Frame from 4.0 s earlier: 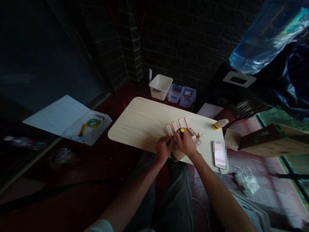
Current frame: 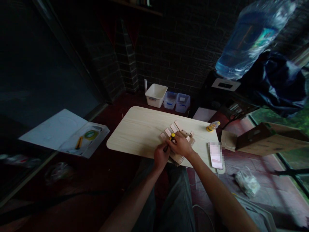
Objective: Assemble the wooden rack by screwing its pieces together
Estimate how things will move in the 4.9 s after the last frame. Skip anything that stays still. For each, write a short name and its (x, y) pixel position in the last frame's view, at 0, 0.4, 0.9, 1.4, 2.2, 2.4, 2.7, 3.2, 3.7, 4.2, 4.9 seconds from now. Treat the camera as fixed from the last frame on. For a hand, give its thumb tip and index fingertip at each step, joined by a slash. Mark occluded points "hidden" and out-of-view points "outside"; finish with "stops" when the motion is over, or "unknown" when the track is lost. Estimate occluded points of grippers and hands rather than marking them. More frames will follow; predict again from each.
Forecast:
yellow and black screwdriver: (173, 137) (174, 139) (176, 144) (173, 148) hidden hidden hidden hidden (173, 147) (175, 146) hidden
right hand: (168, 141)/(172, 141) (171, 145)/(171, 137) (174, 148)/(172, 140) (169, 147)/(172, 141) (171, 146)/(170, 143) stops

